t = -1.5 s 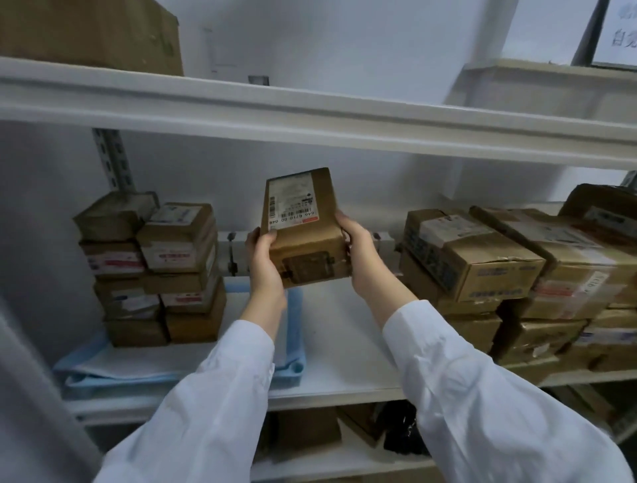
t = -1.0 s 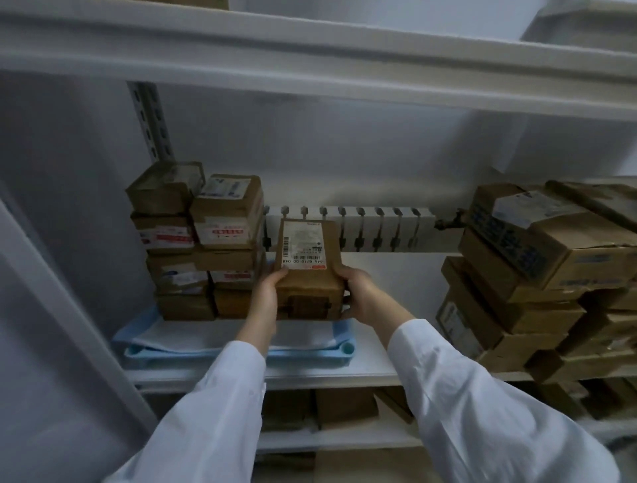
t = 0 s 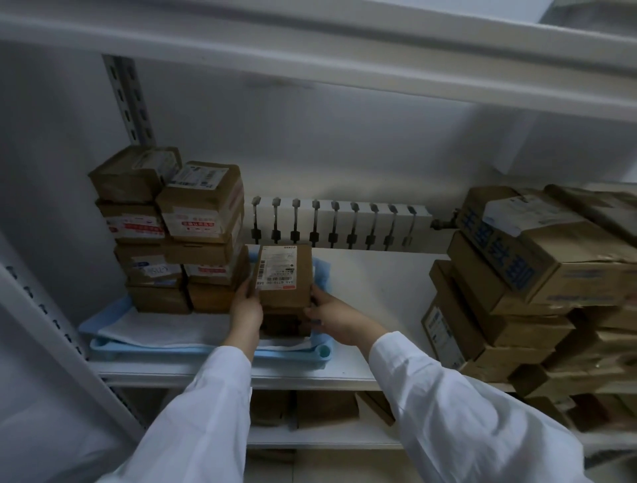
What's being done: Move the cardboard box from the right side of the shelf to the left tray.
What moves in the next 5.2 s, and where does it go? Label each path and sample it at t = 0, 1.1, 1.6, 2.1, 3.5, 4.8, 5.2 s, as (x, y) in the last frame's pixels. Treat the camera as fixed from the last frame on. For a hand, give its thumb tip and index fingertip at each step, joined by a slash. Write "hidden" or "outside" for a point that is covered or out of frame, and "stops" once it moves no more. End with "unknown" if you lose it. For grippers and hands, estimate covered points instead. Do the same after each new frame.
small brown box with white label and dark tape: (283, 289) (305, 324) stops
cardboard box with blue print: (542, 244) (542, 244) (519, 238) (497, 196) (284, 262) (299, 283) (299, 283)
flat brown box with white side label: (493, 284) (493, 284) (493, 284) (493, 284) (493, 284) (498, 262) (470, 268)
small brown box with white shipping label: (518, 324) (518, 324) (518, 324) (518, 324) (518, 324) (518, 324) (517, 307)
left hand: (253, 284)/(251, 275) (436, 217)/(411, 205) (562, 234)/(524, 242) (535, 223)/(497, 212) (266, 266)/(233, 275) (481, 260)/(470, 265) (446, 266)/(435, 268)
right hand: (301, 310)/(297, 286) (485, 200)/(466, 188) (575, 218)/(582, 224) (583, 200)/(597, 180) (359, 238)/(349, 243) (560, 245)/(542, 248) (522, 281)/(519, 284)

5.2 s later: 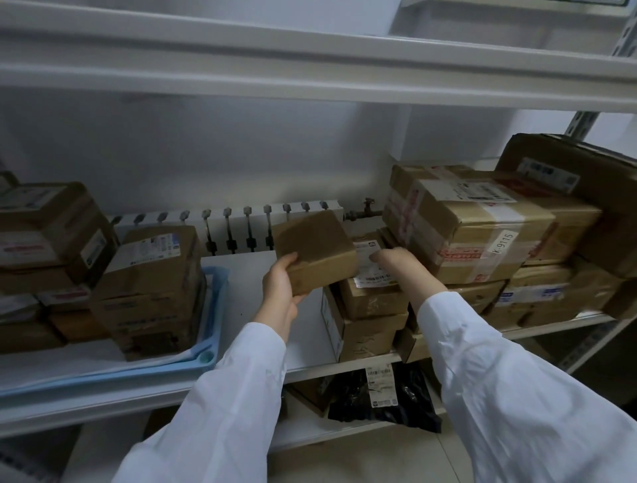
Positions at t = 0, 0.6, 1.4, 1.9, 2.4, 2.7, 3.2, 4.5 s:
flat brown box with white side label: (315, 251) (304, 242) (173, 231) (135, 250) (136, 270) stops
small brown box with white shipping label: (370, 281) (357, 255) (271, 204) (186, 203) (127, 221) (117, 222) (92, 217) (123, 234)
long flat plain cardboard box: (368, 325) (368, 325) (368, 325) (368, 325) (368, 325) (368, 325) (368, 325) (356, 284)
left hand: (298, 253)/(294, 257) (290, 251)/(288, 255) (143, 233)/(128, 242) (75, 239)/(90, 260) (53, 235)/(78, 237) (48, 229)/(84, 239) (103, 210)/(99, 206) (348, 291)/(340, 297)
right hand: (372, 256)/(377, 260) (359, 248)/(381, 237) (288, 198)/(291, 190) (210, 199)/(206, 198) (138, 202)/(127, 217) (130, 203)/(135, 227) (196, 214)/(208, 225) (372, 260)/(372, 266)

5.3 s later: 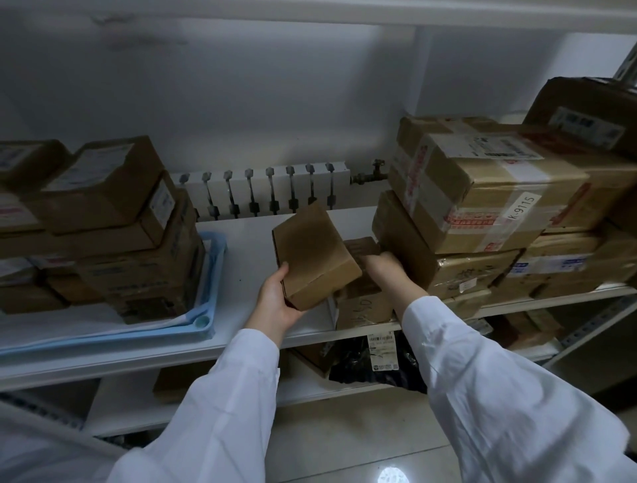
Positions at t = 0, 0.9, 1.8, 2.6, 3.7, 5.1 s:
long flat plain cardboard box: (314, 256) (274, 236) (40, 118) (47, 158) (66, 175) (68, 173)
cardboard box marked 16-50: (360, 294) (334, 261) (250, 153) (186, 100) (114, 101) (38, 102)
left hand: (292, 262)/(302, 264) (254, 243)/(268, 251) (24, 130)/(39, 139) (10, 151)/(10, 134) outside/(18, 125) outside
right hand: (365, 258)/(361, 268) (337, 233)/(340, 250) (255, 128)/(244, 139) (162, 30)/(165, 54) (90, 41)/(85, 71) (64, 58)/(100, 109)

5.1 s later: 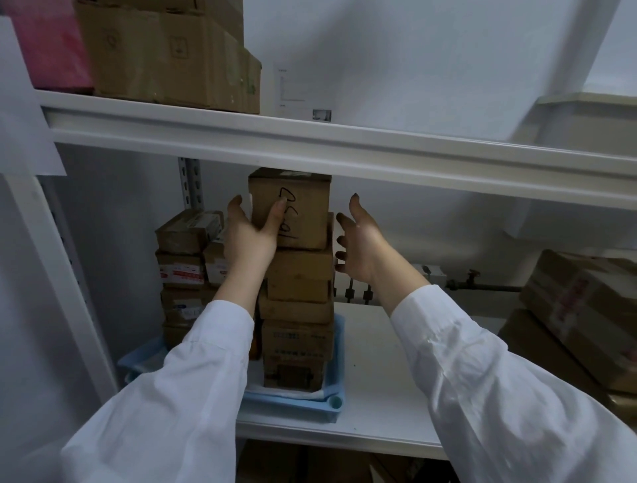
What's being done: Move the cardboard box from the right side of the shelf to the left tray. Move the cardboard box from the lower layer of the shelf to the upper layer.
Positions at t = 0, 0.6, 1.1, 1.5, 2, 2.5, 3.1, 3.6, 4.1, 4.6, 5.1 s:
box with red-printed tape labelled K-9115: (587, 314) (587, 314) (587, 314) (587, 314) (595, 314) (535, 316) (524, 250) (577, 153) outside (567, 70) (533, 79)
left hand: (280, 200)/(237, 193) (368, 222)/(380, 218) (527, 265)/(528, 262) (636, 297)/outside outside (627, 289)/(569, 324) outside/(618, 294) unknown
right hand: (352, 194)/(336, 218) (402, 244)/(386, 244) (555, 251)/(542, 252) outside outside outside outside outside outside outside outside/(611, 70)

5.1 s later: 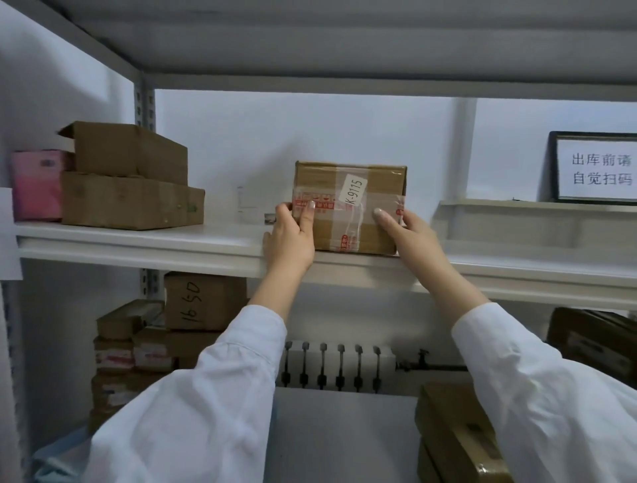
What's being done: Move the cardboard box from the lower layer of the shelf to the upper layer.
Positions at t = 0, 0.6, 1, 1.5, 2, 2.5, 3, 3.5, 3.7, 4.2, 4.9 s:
box with red-printed tape labelled K-9115: (348, 208) (334, 206) (329, 212) stops
box with Chinese handwriting labelled K-4545: (460, 433) (460, 433) (460, 433) (460, 433) (460, 433) (474, 447) (451, 444) (437, 421) (429, 412) (405, 342) (431, 206)
left hand: (308, 200)/(293, 210) (294, 223)/(272, 204) (313, 240)/(283, 200) (424, 296)/(397, 268) (452, 342)/(424, 319) (487, 437)/(473, 462) (445, 444)/(456, 461) (399, 419)/(425, 435) (371, 390)/(414, 415) (406, 337)/(407, 342) (349, 204)/(375, 209)
right hand: (373, 210)/(381, 205) (355, 235)/(369, 231) (367, 250)/(387, 221) (454, 324)/(446, 318) (476, 383)/(481, 370) (495, 419)/(517, 412) (504, 424)/(508, 435) (508, 369)/(508, 370) (492, 358)/(485, 360) (480, 320)/(472, 359) (586, 174)/(553, 201)

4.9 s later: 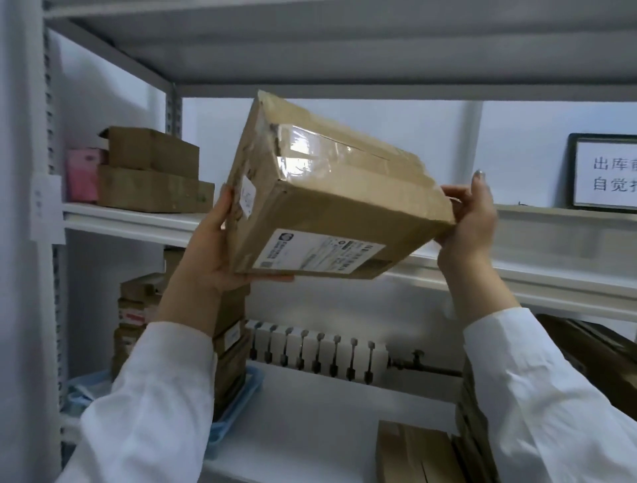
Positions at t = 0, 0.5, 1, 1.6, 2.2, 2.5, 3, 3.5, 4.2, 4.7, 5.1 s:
box with Chinese handwriting labelled K-4545: (333, 194) (334, 97) (295, 114) (289, 125) (289, 132) (289, 132) hidden hidden hidden hidden hidden
low brown box with clear tape: (416, 455) (416, 455) (416, 455) (416, 455) (416, 455) (416, 455) (416, 455) (424, 475) (418, 471) (421, 390) (442, 362)
left hand: (233, 186)/(287, 195) (286, 92)/(302, 94) (272, 117)/(264, 110) (269, 126)/(250, 128) (285, 203)/(282, 197) (326, 255)/(337, 258) (378, 387)/(378, 397) (402, 475)/outside (394, 444)/(380, 468) (396, 393)/(407, 409) (411, 369)/(427, 379)
right hand: (474, 171)/(440, 194) (396, 119)/(405, 112) (336, 131)/(325, 135) (316, 155)/(325, 154) (350, 223)/(339, 227) (372, 276)/(362, 281) (402, 399)/(420, 398) (430, 461)/(460, 466) (434, 442)/(461, 443) (516, 369)/(544, 356) (542, 384)/(601, 394)

